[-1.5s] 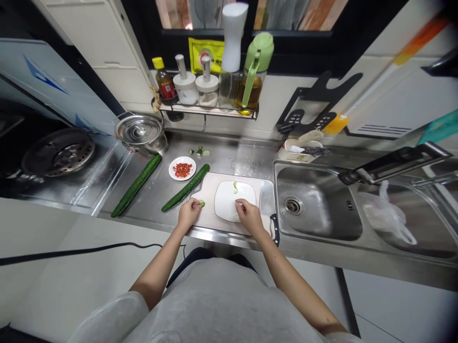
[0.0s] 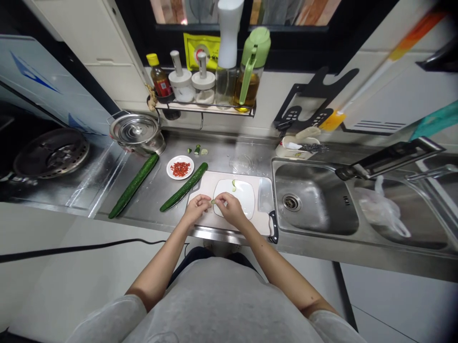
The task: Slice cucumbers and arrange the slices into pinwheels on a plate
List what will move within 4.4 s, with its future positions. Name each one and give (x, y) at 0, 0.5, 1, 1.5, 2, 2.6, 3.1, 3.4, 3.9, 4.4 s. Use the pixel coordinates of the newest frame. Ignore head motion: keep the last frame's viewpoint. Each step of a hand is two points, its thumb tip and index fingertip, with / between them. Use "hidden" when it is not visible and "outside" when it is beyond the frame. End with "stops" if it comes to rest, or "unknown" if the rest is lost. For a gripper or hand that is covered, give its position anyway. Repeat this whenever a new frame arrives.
thin cucumber slice: (213, 201) (223, 198) (226, 198) (231, 197) (234, 184) (234, 184) (235, 183) (237, 182) (237, 182) (234, 186)
left hand: (213, 202)/(211, 201) (223, 198)/(220, 192) (227, 197)/(223, 189) (231, 197)/(228, 192) (233, 187)/(232, 184) (232, 186)/(232, 184) (232, 185)/(231, 183) (234, 184)/(232, 183) (233, 183)/(231, 182) (198, 193)/(196, 192)
right hand: (217, 200)/(215, 202) (227, 199)/(226, 201) (230, 199)/(231, 201) (234, 196)/(235, 198) (239, 186)/(238, 186) (238, 184)/(237, 185) (241, 182)/(242, 182) (242, 184)/(243, 185) (244, 182)/(244, 183) (266, 197)/(264, 198)

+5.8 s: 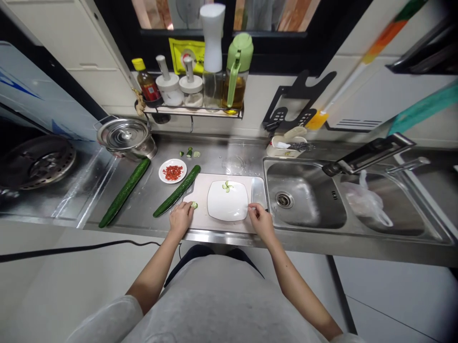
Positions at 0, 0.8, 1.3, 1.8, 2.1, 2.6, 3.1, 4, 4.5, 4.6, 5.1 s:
thin cucumber slice: (194, 205) (195, 203) (195, 204) (195, 204) (195, 204) (207, 203) (220, 202) (225, 202) (239, 200) (241, 201) (243, 199)
left hand: (193, 206)/(194, 202) (193, 205)/(194, 204) (193, 206)/(194, 204) (192, 206)/(194, 204) (192, 206)/(195, 205) (207, 204)/(205, 199) (220, 201)/(215, 197) (227, 201)/(222, 194) unknown
right hand: (250, 207)/(248, 207) (246, 206)/(244, 206) (244, 206)/(243, 207) (243, 206)/(242, 207) (242, 207)/(240, 208) (230, 206)/(228, 204) (223, 202)/(224, 205) (227, 203)/(227, 208) (241, 203)/(243, 207) (243, 202)/(244, 205) (245, 199)/(247, 199)

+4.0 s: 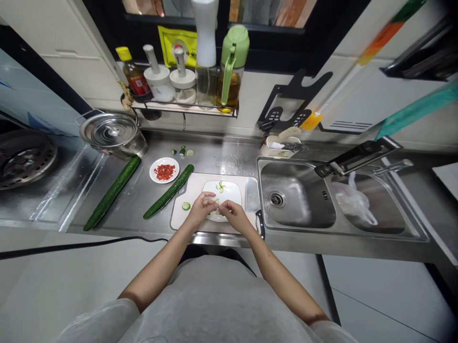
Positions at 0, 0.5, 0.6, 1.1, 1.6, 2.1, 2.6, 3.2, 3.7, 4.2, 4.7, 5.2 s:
thin cucumber slice: (218, 205) (232, 201) (235, 202) (236, 200) stops
right hand: (219, 206)/(219, 211) (234, 205)/(236, 209) (236, 204)/(237, 207) (238, 200)/(240, 200) (238, 207)/(235, 202) (238, 205)/(235, 201) (236, 204)/(236, 203) (241, 203)/(239, 199) (238, 205)/(236, 202) (240, 203)/(238, 201) (246, 206)/(244, 204) (237, 208)/(236, 206)

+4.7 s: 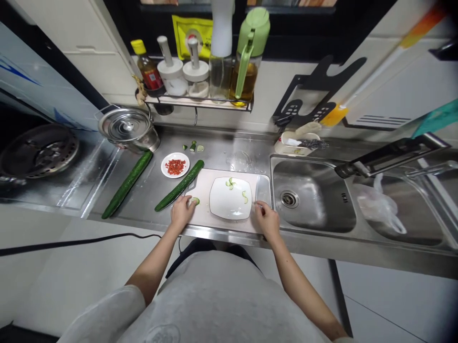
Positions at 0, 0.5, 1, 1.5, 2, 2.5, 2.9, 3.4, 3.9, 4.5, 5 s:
thin cucumber slice: (195, 201) (195, 202) (220, 203) (224, 208) (226, 207) (228, 207) (234, 210) (246, 199) stops
left hand: (194, 201)/(192, 197) (194, 201)/(193, 200) (221, 204)/(218, 200) (224, 204)/(224, 203) (227, 206)/(223, 197) (229, 205)/(224, 196) (236, 209)/(234, 202) (243, 200)/(243, 198) stops
right hand: (257, 206)/(255, 204) (248, 207)/(245, 205) (223, 204)/(223, 204) (227, 206)/(227, 207) (229, 206)/(230, 211) (230, 205)/(232, 211) (236, 207)/(240, 211) (248, 198)/(249, 201) (248, 195)/(248, 197) (253, 194)/(252, 194) (252, 198)/(252, 199)

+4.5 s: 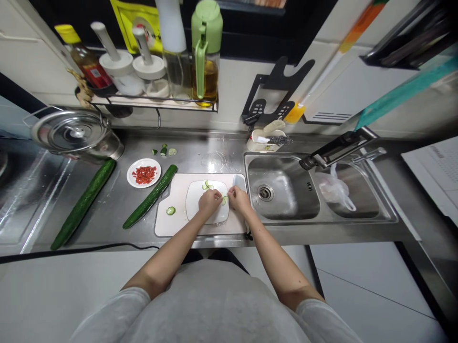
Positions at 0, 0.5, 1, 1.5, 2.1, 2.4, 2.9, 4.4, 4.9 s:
thin cucumber slice: (170, 211) (170, 211) (170, 211) (170, 210) (169, 209) (170, 209) (170, 210) (199, 209) (200, 207)
left hand: (220, 198)/(221, 198) (220, 198)/(220, 198) (220, 198)/(219, 198) (172, 204)/(172, 203) (166, 211)/(164, 208) (167, 212)/(166, 210) (169, 212)/(169, 210) (199, 209)/(195, 200) (202, 207)/(195, 198)
right hand: (230, 194)/(229, 194) (228, 198)/(229, 199) (231, 197)/(229, 198) (239, 204)/(238, 205) (236, 210)/(236, 211) (233, 210)/(234, 211) (231, 213)/(231, 215) (202, 210)/(201, 211) (203, 209)/(203, 212)

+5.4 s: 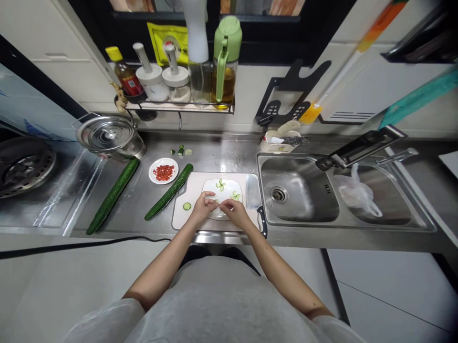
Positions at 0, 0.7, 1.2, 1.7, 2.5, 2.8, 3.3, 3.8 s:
left hand: (221, 203)/(215, 195) (217, 209)/(220, 205) (217, 210)/(218, 210) (216, 209)/(217, 210) (217, 210)/(217, 210) (218, 209)/(217, 211) (210, 208)/(212, 203) (185, 207)/(184, 203)
right hand: (221, 205)/(221, 208) (223, 211)/(222, 214) (224, 212)/(223, 213) (222, 212)/(222, 213) (222, 213)/(221, 213) (222, 214)/(221, 213) (229, 208)/(228, 206) (239, 207)/(237, 208)

